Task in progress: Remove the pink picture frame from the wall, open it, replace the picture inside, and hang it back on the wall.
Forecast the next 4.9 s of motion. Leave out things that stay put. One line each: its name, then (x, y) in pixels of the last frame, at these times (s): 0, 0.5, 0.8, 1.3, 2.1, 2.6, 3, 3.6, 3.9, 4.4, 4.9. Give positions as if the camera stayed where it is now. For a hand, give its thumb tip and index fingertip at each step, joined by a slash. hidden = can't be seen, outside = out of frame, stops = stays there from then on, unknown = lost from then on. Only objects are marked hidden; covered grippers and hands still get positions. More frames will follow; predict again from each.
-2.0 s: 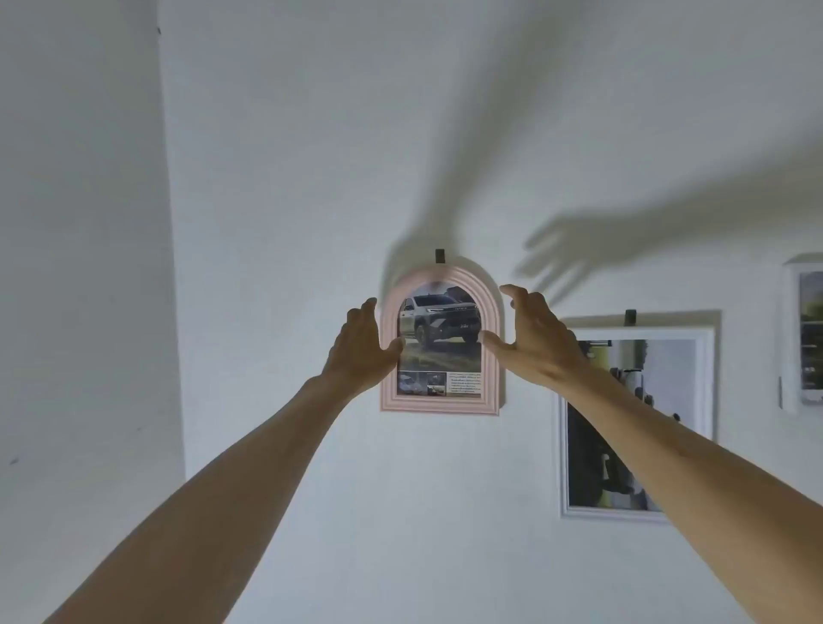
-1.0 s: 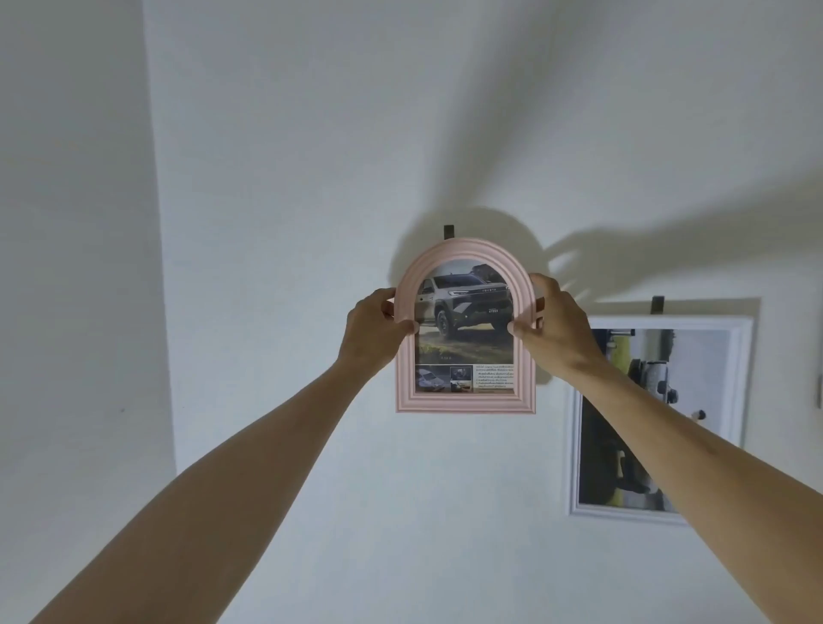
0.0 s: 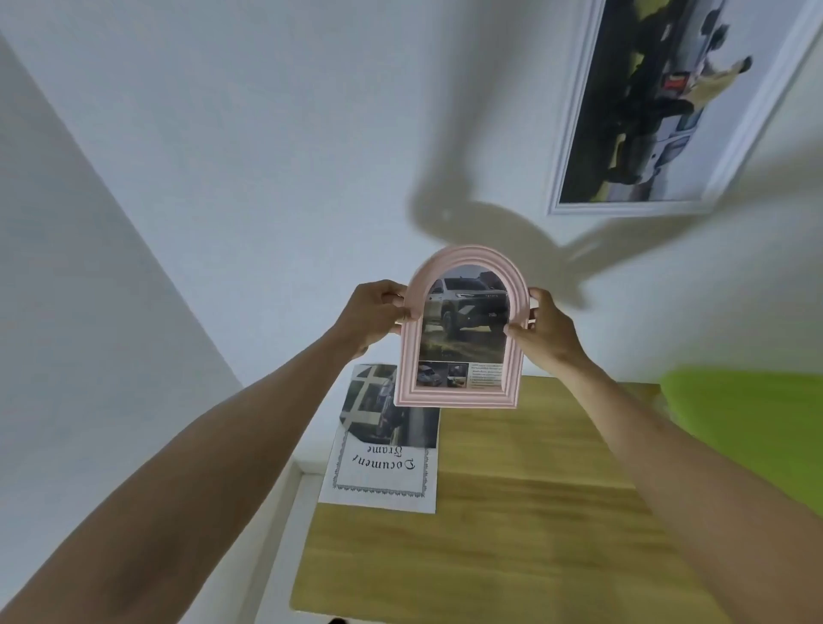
pink arched picture frame: (462, 328) (442, 374) (465, 387) (454, 407) (439, 441) (438, 447) (448, 427) (477, 451) (486, 451) (485, 449) (503, 454)
stained arched backing board: hidden hidden (456, 382) (454, 407) (439, 441) (442, 447) (450, 427) (498, 447) (543, 455) (606, 460) (611, 460)
arched picture of white truck with dashboard photos on back: (463, 327) hidden hidden hidden hidden hidden hidden (433, 438) (464, 444) (486, 446) (504, 451)
left hand: (416, 322)/(414, 301) (450, 356)/(455, 346) (482, 378)/(473, 356) (423, 372)/(415, 328) (413, 394)/(413, 360) (404, 408)/(402, 374) (405, 398)/(393, 374) (432, 459)/(430, 408) (445, 458)/(438, 409) (442, 450)/(438, 406) (460, 449)/(451, 413)
right hand: (508, 328)/(527, 292) (455, 307)/(457, 323) (493, 340)/(481, 331) (508, 354)/(489, 333) (485, 374)/(470, 353) (482, 382)/(482, 377) (500, 425)/(502, 423) (544, 450)/(546, 444) (595, 467)/(589, 436) (665, 479)/(660, 447) (613, 473)/(627, 454)

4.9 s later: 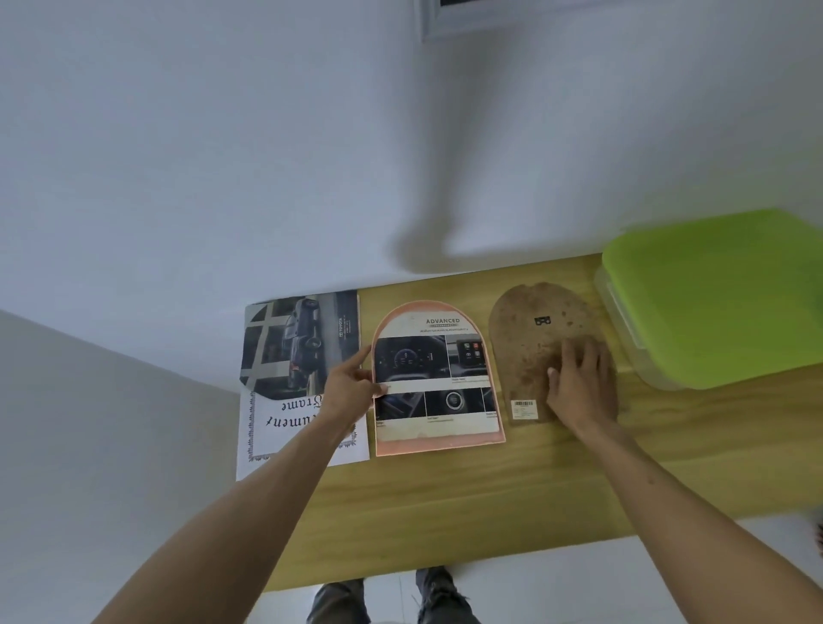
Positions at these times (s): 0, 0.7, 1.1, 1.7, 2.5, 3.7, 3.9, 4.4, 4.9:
arched picture of white truck with dashboard photos on back: (435, 377) (432, 374) (430, 373) (446, 377) (580, 462) (701, 455) (700, 456) (695, 439) (695, 439)
left hand: (383, 390)/(368, 347) (418, 403)/(383, 374) (412, 404)/(388, 377) (391, 393)/(392, 393) (519, 492)/(522, 447) (692, 498)/(667, 440) (692, 491)/(666, 437) (508, 439)/(483, 406) (312, 403)/(296, 375)
right hand: (552, 372)/(567, 346) (442, 395)/(461, 359) (455, 376)/(461, 348) (478, 398)/(482, 373) (643, 489)/(651, 446) (740, 465)/(735, 428) (736, 464)/(734, 428) (558, 419)/(553, 384) (361, 392)/(357, 358)

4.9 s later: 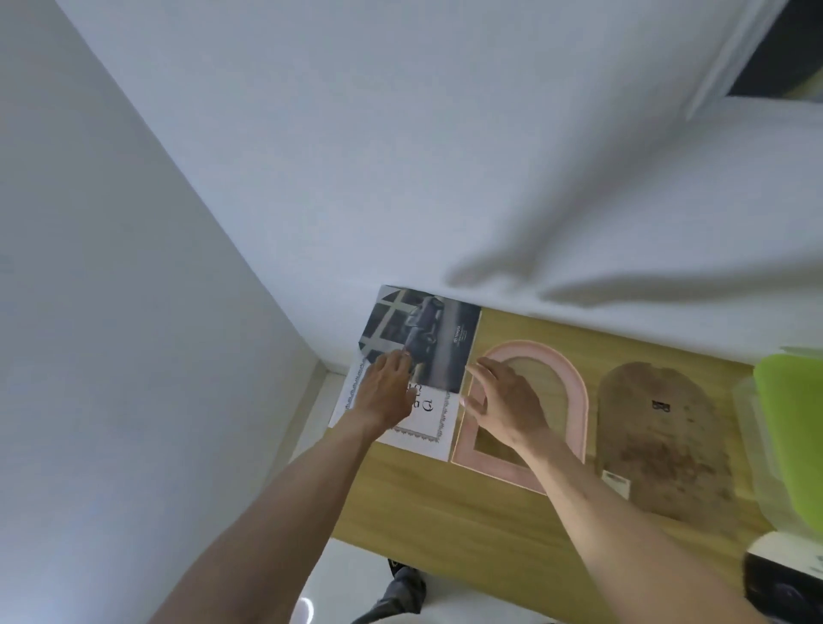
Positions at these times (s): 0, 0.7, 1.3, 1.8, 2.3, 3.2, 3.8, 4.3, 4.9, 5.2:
arched picture of dark pickup truck: (419, 338) (418, 335) (426, 301) (489, 306) (515, 397) (523, 412) (514, 408) (508, 406) stops
left hand: (417, 388)/(411, 358) (390, 377)/(400, 360) (398, 298)/(393, 268) (429, 310)/(430, 279) (464, 383)/(473, 350) (483, 405)/(479, 378) (474, 401)/(468, 378) (578, 412)/(570, 388) (634, 454)/(615, 424) (616, 433)/(612, 398)
right hand: (465, 397)/(470, 366) (434, 379)/(434, 379) (461, 296)/(448, 282) (543, 317)/(553, 290) (558, 418)/(567, 389) (571, 433)/(582, 409) (560, 423)/(569, 396) (664, 448)/(685, 424) (692, 479)/(731, 460) (683, 474)/(710, 465)

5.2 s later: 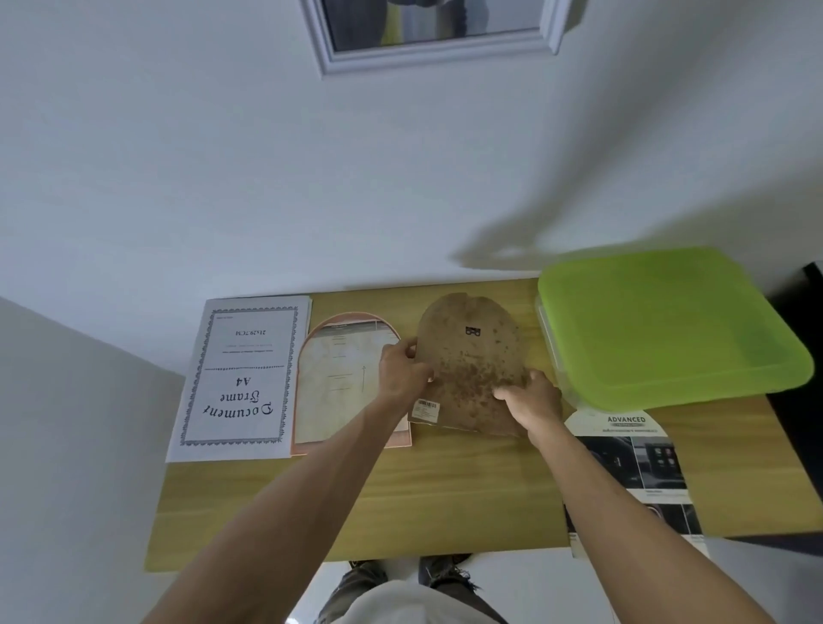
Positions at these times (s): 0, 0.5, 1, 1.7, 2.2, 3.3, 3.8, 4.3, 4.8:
pink arched picture frame: (351, 385) (351, 385) (351, 385) (351, 385) (351, 385) (351, 385) (346, 389) (353, 383) (332, 361)
stained arched backing board: (471, 365) (360, 369) (345, 380) (351, 389) (347, 390) (349, 389) (347, 389) (352, 383) (334, 361)
left hand: (428, 376)/(427, 344) (316, 396)/(321, 359) (294, 411)/(299, 376) (304, 414)/(296, 394) (298, 395)/(304, 381) (307, 413)/(334, 328) (311, 396)/(309, 361) (306, 382)/(294, 358) (287, 365)/(285, 337)
right hand: (492, 391)/(522, 374) (404, 393)/(421, 365) (392, 404)/(403, 376) (395, 414)/(408, 389) (392, 413)/(388, 347) (390, 410)/(361, 325) (381, 396)/(375, 347) (395, 377)/(401, 357) (371, 341)/(393, 307)

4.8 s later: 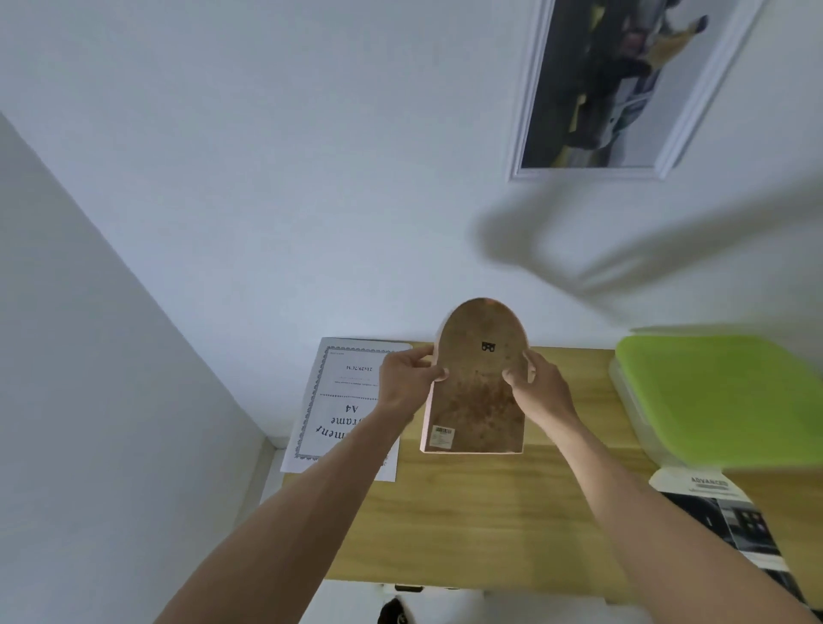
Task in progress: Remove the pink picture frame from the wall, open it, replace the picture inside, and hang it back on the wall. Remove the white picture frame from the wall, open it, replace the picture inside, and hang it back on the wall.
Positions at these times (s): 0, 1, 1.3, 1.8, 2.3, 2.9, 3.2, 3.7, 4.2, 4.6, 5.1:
pink arched picture frame: (477, 378) (543, 333) (491, 223) outside outside outside stops
arched picture of dark pickup truck: hidden (534, 320) (486, 220) outside outside outside stops
white rectangular picture frame: (624, 71) (624, 71) (624, 71) (624, 71) (624, 71) (624, 71) (624, 71) (624, 71) (624, 71) (631, 40) (628, 52)
rectangular picture of man with truck: (624, 71) (624, 71) (624, 71) (624, 71) (624, 71) (624, 71) (624, 71) (624, 71) (624, 71) (629, 40) (626, 52)
left hand: (447, 375)/(448, 352) (485, 280)/(461, 239) (404, 186)/(397, 145) outside outside outside outside outside outside outside outside
right hand: (509, 365)/(521, 344) (658, 281)/(643, 254) (607, 122)/(587, 104) outside outside outside outside outside outside outside outside

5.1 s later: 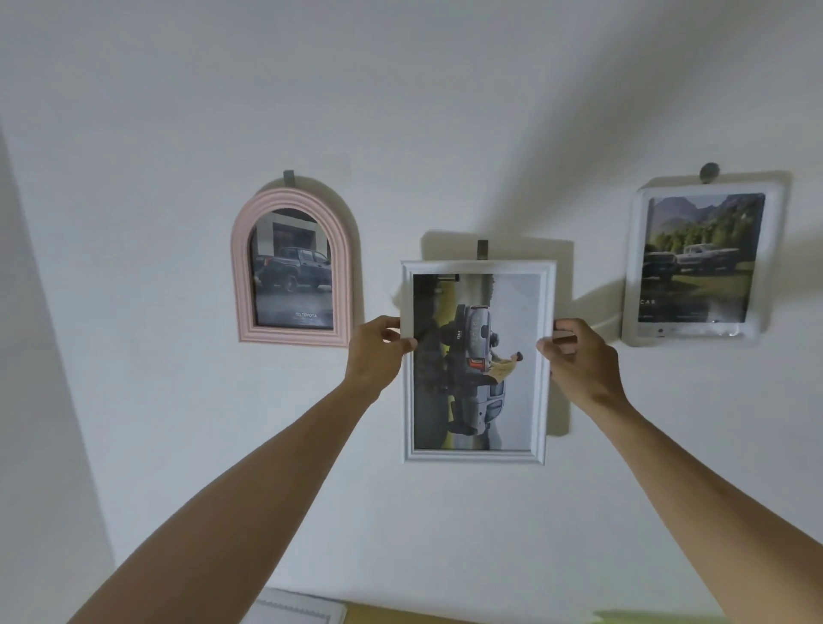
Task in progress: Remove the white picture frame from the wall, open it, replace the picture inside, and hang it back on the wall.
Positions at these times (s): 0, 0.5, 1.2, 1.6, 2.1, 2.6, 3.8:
white rectangular picture frame: (477, 362) (448, 451) outside outside outside outside outside
rectangular picture of man with truck: (476, 362) (447, 451) outside hidden hidden hidden hidden
left hand: (416, 338)/(409, 326) (382, 421)/(374, 412) (323, 605)/(323, 588) outside/(363, 615) outside outside outside
right hand: (543, 341)/(549, 330) (516, 420)/(524, 409) (353, 540)/(370, 542) (382, 568)/(380, 559) outside outside outside

